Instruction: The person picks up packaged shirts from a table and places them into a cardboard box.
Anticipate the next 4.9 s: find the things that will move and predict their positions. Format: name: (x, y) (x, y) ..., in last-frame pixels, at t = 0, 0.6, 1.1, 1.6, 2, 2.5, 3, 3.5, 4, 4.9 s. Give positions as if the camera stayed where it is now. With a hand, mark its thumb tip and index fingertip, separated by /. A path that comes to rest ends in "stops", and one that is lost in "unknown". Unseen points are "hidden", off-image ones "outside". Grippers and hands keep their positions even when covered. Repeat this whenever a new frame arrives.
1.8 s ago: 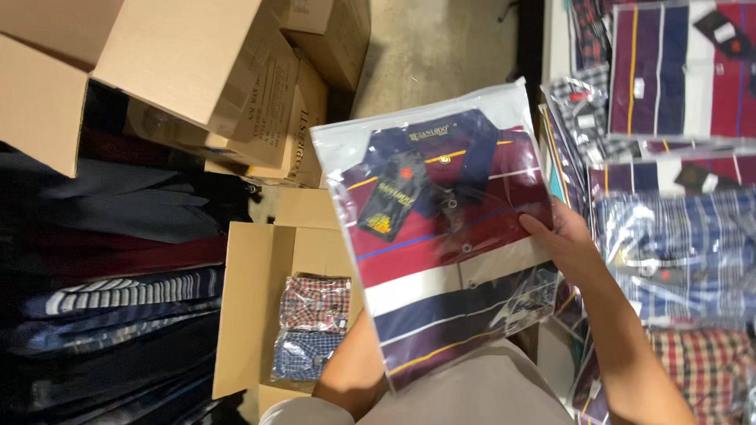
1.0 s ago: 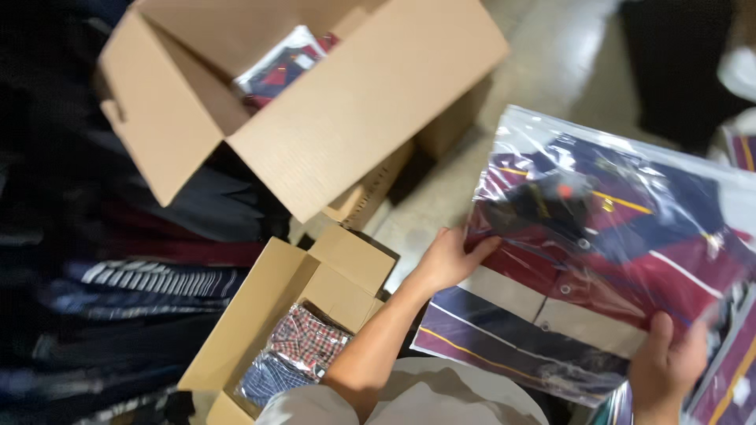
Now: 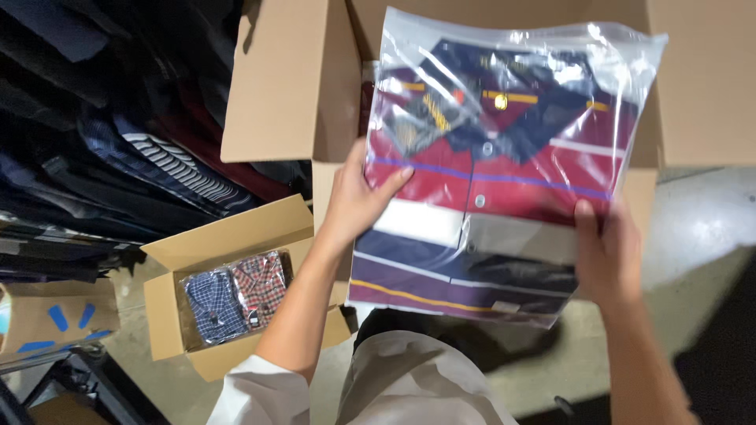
bagged maroon, navy and white striped polo: (490, 177) (438, 125) (421, 137) (440, 80) (593, 74) hidden hidden hidden hidden hidden
left hand: (409, 168)/(395, 141) (397, 104)/(383, 94) (392, 150)/(384, 146) (502, 62)/(507, 64) outside outside outside outside outside outside
right hand: (583, 202)/(582, 199) (474, 109)/(479, 108) (462, 146)/(478, 144) (498, 84)/(500, 84) (725, 319)/(702, 315) outside outside outside outside outside

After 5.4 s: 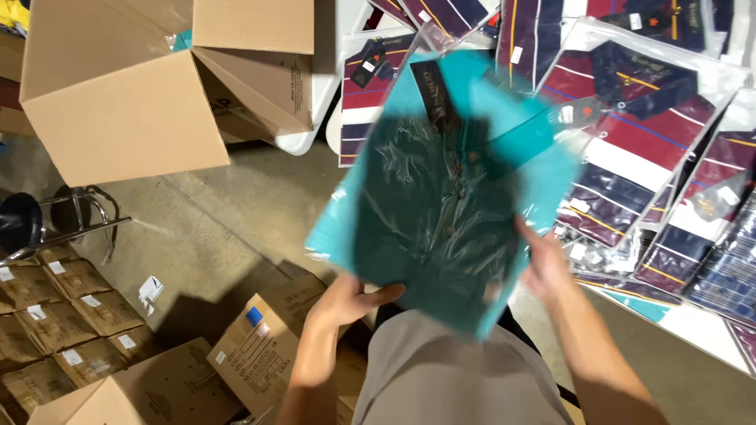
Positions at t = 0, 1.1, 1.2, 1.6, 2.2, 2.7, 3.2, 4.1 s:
bagged teal polo shirt: (449, 189) (251, 113) (229, 110) (154, 80) (83, 44) (205, 73) (210, 79) (95, 32)
left hand: (401, 290)/(400, 261) (179, 167)/(198, 159) (171, 163)/(184, 154) (130, 131)/(142, 130) (28, 56)/(44, 58) (170, 72)/(178, 81) (199, 87)/(198, 92) (274, 170)/(288, 172)
right hand: (516, 221)/(518, 205) (342, 120)/(357, 118) (312, 115)/(333, 143) (188, 73)/(199, 65) (116, 29)/(149, 9) (219, 56)/(235, 56) (227, 65)/(253, 64) (318, 204)/(337, 199)

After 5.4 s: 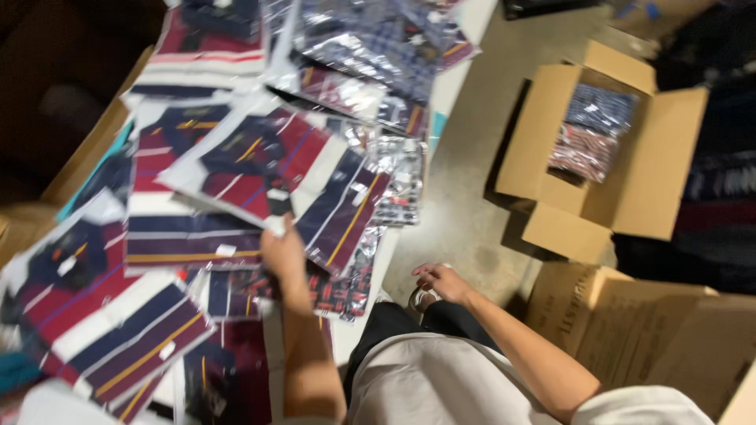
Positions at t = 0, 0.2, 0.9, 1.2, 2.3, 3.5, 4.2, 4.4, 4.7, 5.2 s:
bagged maroon, navy and white striped polo: (289, 175) (277, 189) (687, 177) outside outside hidden hidden hidden hidden hidden
bagged blue plaid shirt: (372, 41) (372, 41) (372, 41) (372, 41) (372, 41) (372, 41) (372, 41) (376, 40) (376, 44) (398, 43)
left hand: (289, 217)/(281, 229) (282, 217)/(277, 216) (582, 184)/(565, 177) (719, 215)/(702, 208) outside outside (440, 100)/(433, 101) (400, 102)/(388, 104) (376, 85)/(360, 95) (373, 41)/(381, 60)
right hand: (420, 275)/(412, 275) (428, 258)/(421, 260) outside outside outside outside (529, 134)/(522, 142) (489, 91)/(483, 99) (445, 23)/(435, 17) (408, 14)/(412, 24)

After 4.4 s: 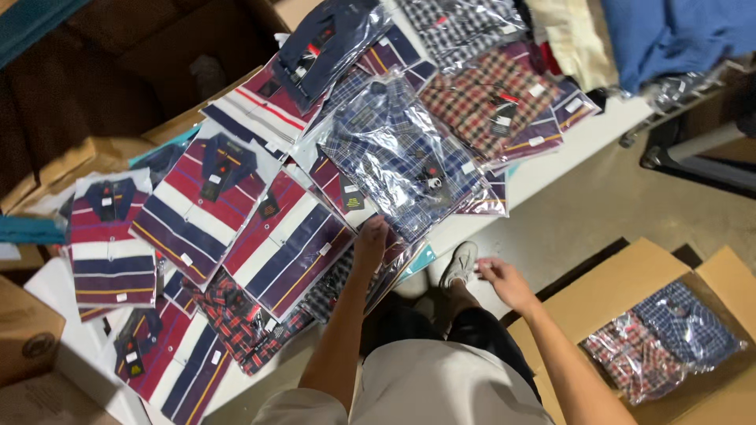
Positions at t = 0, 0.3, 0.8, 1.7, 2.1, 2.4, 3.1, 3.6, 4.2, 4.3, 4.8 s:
bagged blue plaid shirt: (399, 159) (394, 163) (406, 175) (546, 207) (691, 275) outside (717, 355) (647, 370) (630, 367) stops
left hand: (386, 223)/(381, 215) (374, 197)/(363, 194) (372, 169)/(378, 184) (530, 172)/(507, 194) (695, 232)/(671, 235) outside/(750, 293) (737, 320)/(738, 325) (668, 344)/(675, 351) (638, 317)/(635, 315) (642, 314)/(630, 306) (699, 302)/(698, 307)
right hand: (474, 263)/(474, 263) (462, 181)/(463, 168) (430, 156)/(448, 158) (587, 223)/(578, 237) (713, 301)/(685, 312) outside/(738, 389) (692, 379)/(676, 380) (620, 377)/(616, 377) (572, 346)/(562, 349) (582, 338)/(573, 332) (651, 329)/(645, 325)

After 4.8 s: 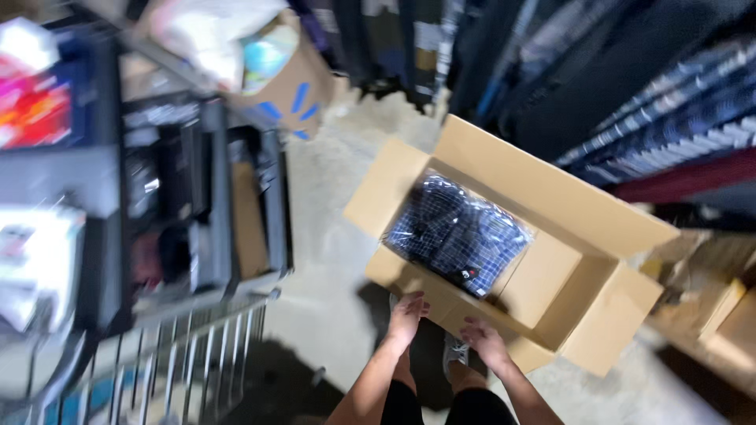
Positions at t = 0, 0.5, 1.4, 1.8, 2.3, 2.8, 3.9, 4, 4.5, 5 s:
left hand: (420, 301)/(424, 293) (387, 416)/(389, 402) outside outside outside outside outside outside outside unknown
right hand: (469, 325)/(464, 318) (479, 357)/(473, 350) outside outside outside outside outside outside outside unknown

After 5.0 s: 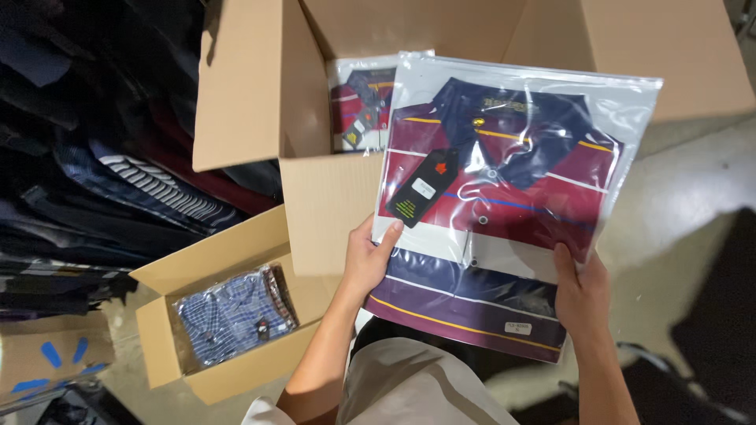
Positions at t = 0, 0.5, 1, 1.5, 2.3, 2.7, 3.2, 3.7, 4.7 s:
bagged maroon, navy and white striped polo: (502, 207) (403, 60) (393, 102) (391, 118) (404, 37) hidden hidden hidden hidden
left hand: (405, 223)/(400, 236) (359, 87)/(331, 79) (352, 120)/(338, 108) (356, 156)/(359, 142) (524, 106)/(542, 104) (623, 340)/(628, 350) outside outside outside
right hand: (569, 252)/(561, 233) (467, 65)/(475, 62) (423, 100)/(433, 115) (421, 137)/(442, 147) (608, 153)/(599, 145) outside outside outside outside

